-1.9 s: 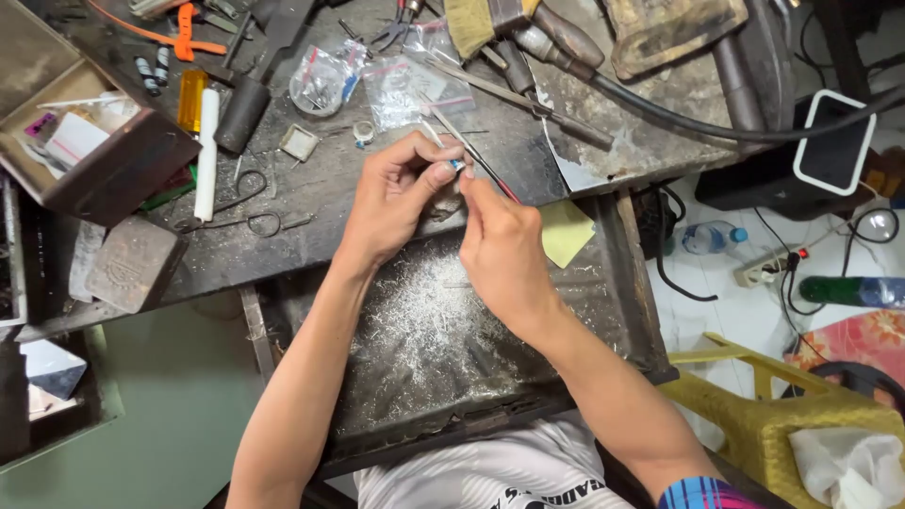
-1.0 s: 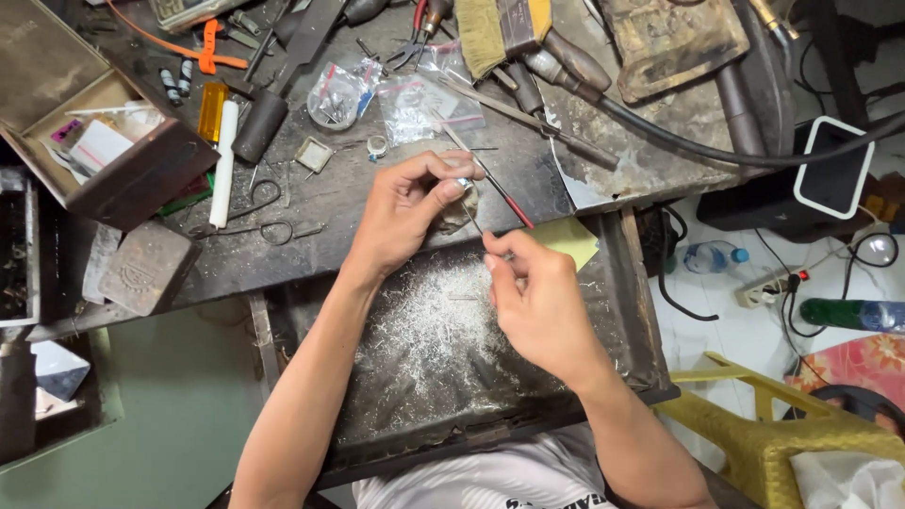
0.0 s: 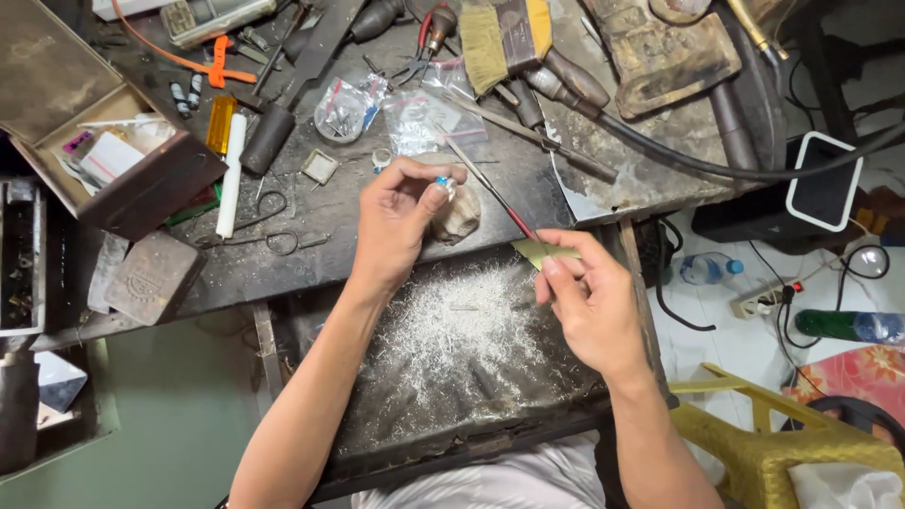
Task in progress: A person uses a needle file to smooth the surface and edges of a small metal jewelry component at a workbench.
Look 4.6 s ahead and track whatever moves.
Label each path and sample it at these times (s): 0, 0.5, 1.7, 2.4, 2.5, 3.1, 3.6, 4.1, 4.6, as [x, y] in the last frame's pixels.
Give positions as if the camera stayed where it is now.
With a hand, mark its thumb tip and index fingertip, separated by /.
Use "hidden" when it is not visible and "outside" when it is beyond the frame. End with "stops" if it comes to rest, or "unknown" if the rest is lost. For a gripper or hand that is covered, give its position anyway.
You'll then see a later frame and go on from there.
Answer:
silver ring with blue inlay: [444, 184] [397, 165] [455, 212] stops
large flat file with dark handle: [533, 136] [533, 136] [489, 261] [473, 234] [483, 260] [469, 225] [457, 199] [467, 213] [478, 237]
thin needle file: [557, 259] [520, 176] [510, 177] stops
left hand: [449, 188]/[447, 176] [395, 167]/[393, 150] [440, 221]/[440, 223] [456, 222]/[447, 224] stops
right hand: [550, 265]/[535, 235] [532, 193]/[533, 186] [519, 302]/[509, 275] [508, 276]/[490, 246] [517, 308]/[501, 282] [500, 261]/[482, 233] [499, 240]/[477, 215] [505, 252]/[483, 227] [516, 278]/[494, 253]

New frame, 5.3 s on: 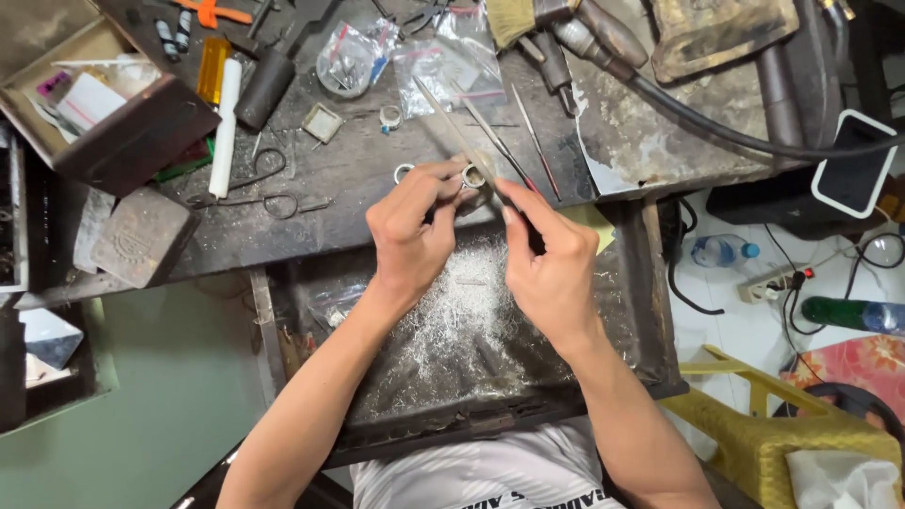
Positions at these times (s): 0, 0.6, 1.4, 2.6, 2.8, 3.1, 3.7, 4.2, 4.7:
large flat file with dark handle: [478, 163] [495, 199] [481, 170] [461, 149] [492, 193] [475, 161] [488, 185] [477, 162] [521, 164]
left hand: [470, 185]/[460, 194] [468, 184]/[459, 193] [469, 183]/[461, 195] [470, 182]/[462, 194] [466, 181]/[462, 197] [464, 180]/[460, 196] [462, 177]/[464, 196] [465, 177]/[465, 197] [478, 188]/[472, 166]
right hand: [516, 211]/[498, 182] [530, 247]/[512, 218] [522, 215]/[500, 189] [507, 186]/[485, 165] [531, 231]/[508, 208] [513, 197]/[491, 176] [523, 223]/[503, 204] [519, 199]/[498, 178] [566, 224]/[556, 189]

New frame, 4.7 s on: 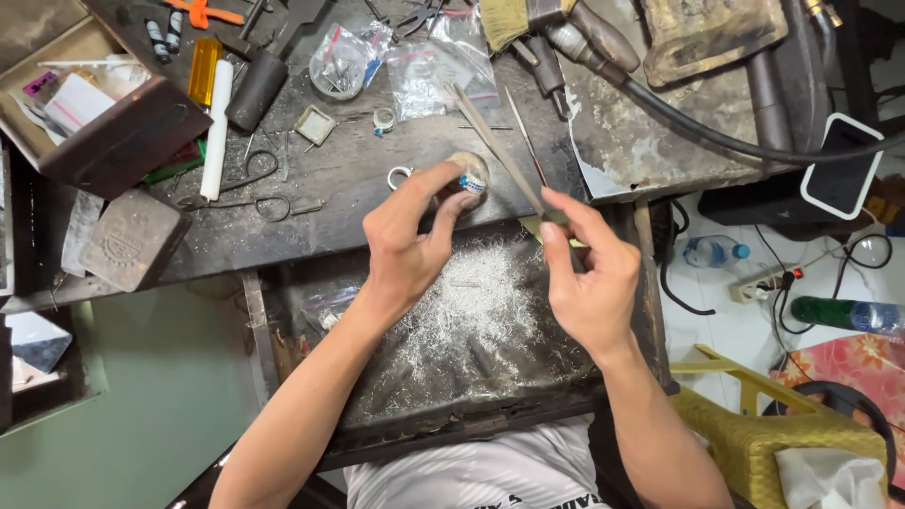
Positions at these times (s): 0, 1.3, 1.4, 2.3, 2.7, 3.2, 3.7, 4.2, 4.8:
silver ring with blue inlay: [472, 182] [488, 229] [465, 180] [470, 179] [471, 178] stops
large flat file with dark handle: [512, 168] [519, 177] [518, 173] [479, 184] [472, 171] [475, 152] [497, 192] [490, 194] [487, 209]
left hand: [469, 191]/[463, 170] [487, 245]/[497, 237] [477, 197]/[470, 173] [469, 185]/[458, 189] [464, 180]/[460, 192] [470, 183]/[462, 193] [480, 182]/[463, 186] [468, 179]/[459, 163] [468, 178]/[457, 173]
right hand: [557, 227]/[547, 193] [546, 230]/[540, 206] [546, 229]/[539, 205] [515, 223]/[495, 198] [511, 215]/[493, 187] [510, 196]/[493, 171] [524, 238]/[510, 211] [519, 238]/[505, 209] [517, 254]/[502, 222]

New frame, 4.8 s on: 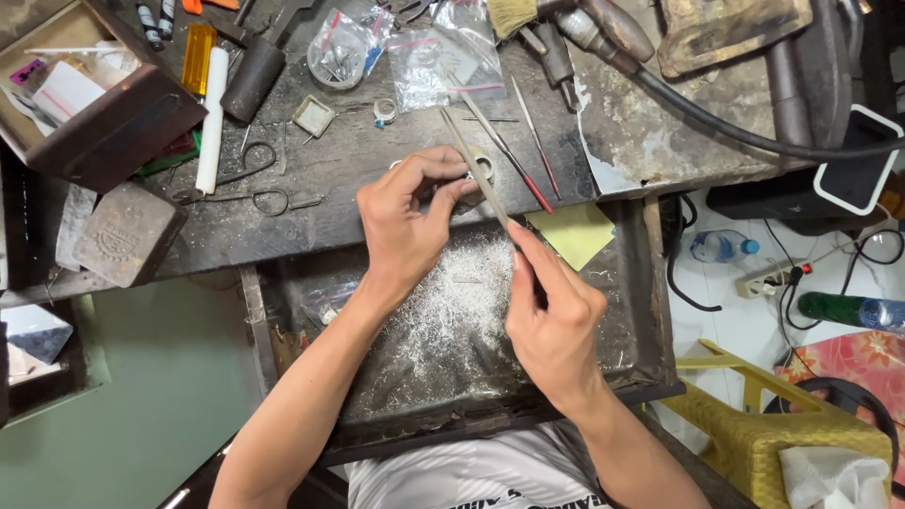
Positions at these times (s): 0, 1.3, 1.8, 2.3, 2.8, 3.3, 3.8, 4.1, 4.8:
large flat file with dark handle: [496, 208] [501, 204] [494, 186] [479, 160] [489, 159] [488, 159] [488, 158] [501, 187] [500, 196]
right hand: [526, 255]/[511, 221] [526, 256]/[514, 224] [520, 236]/[506, 202] [514, 215]/[499, 183] [521, 208]/[509, 175] [517, 210]/[502, 178] [518, 209]/[503, 176] [528, 239]/[514, 208] [530, 248]/[516, 214]

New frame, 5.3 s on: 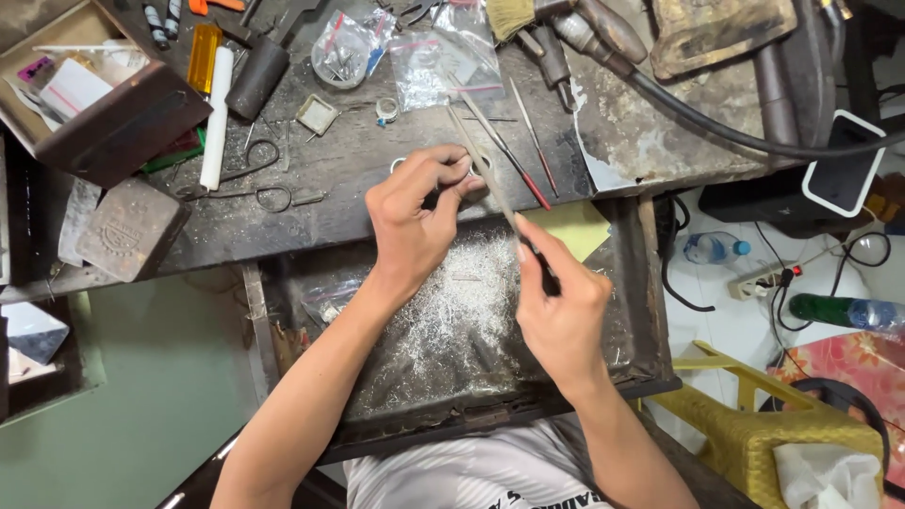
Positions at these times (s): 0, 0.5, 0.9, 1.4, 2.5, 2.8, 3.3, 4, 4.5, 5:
large flat file with dark handle: [502, 201] [501, 197] [498, 193] [504, 201] [485, 143] [502, 192] [498, 177] [495, 176] [502, 192] [504, 192]
right hand: [532, 249]/[518, 220] [530, 246]/[519, 216] [530, 235]/[514, 210] [531, 250]/[520, 220] [512, 191]/[501, 163] [528, 239]/[516, 217] [520, 227]/[508, 210] [520, 227]/[502, 211] [532, 244]/[514, 229] [530, 241]/[512, 231]

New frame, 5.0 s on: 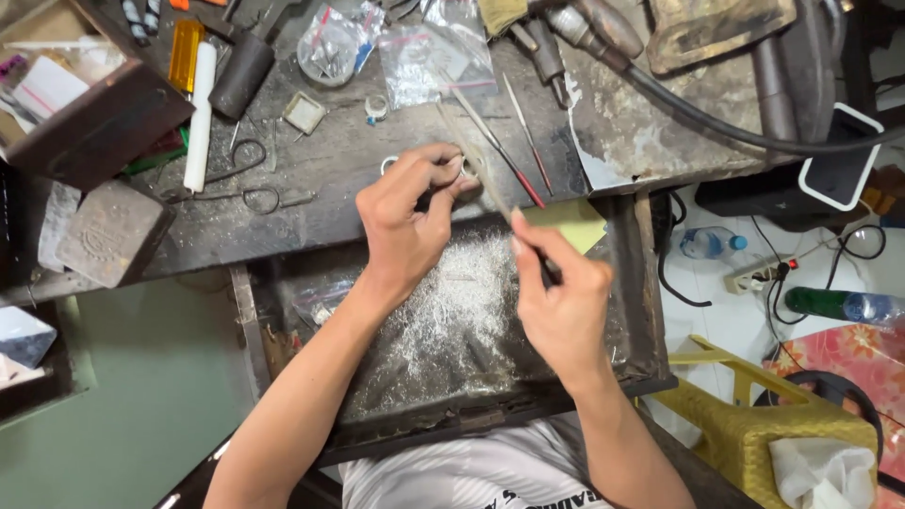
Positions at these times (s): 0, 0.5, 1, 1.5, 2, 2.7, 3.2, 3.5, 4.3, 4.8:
silver ring with blue inlay: [468, 167] [473, 165] [474, 165] [473, 166] [479, 191] [473, 189] [473, 195] [478, 197] [478, 206] [472, 197]
large flat file with dark handle: [495, 195] [489, 168] [480, 144] [474, 133] [476, 144] [472, 136] [475, 140] [474, 139] [470, 150] [471, 139]
left hand: [468, 170]/[460, 179] [471, 172]/[461, 180] [472, 170]/[461, 180] [473, 173]/[460, 179] [481, 194]/[478, 180] [459, 189]/[458, 151] [465, 196]/[468, 161] [485, 214]/[472, 164] [489, 215]/[480, 187] [479, 198]/[480, 184]
right hand: [523, 245]/[504, 235] [511, 216]/[498, 198] [507, 196]/[493, 176] [504, 177]/[491, 153] [485, 194]/[482, 178] [483, 190]/[478, 179] [486, 195]/[479, 182] [489, 193]/[481, 183] [488, 199]/[477, 191] [493, 192]/[485, 172]

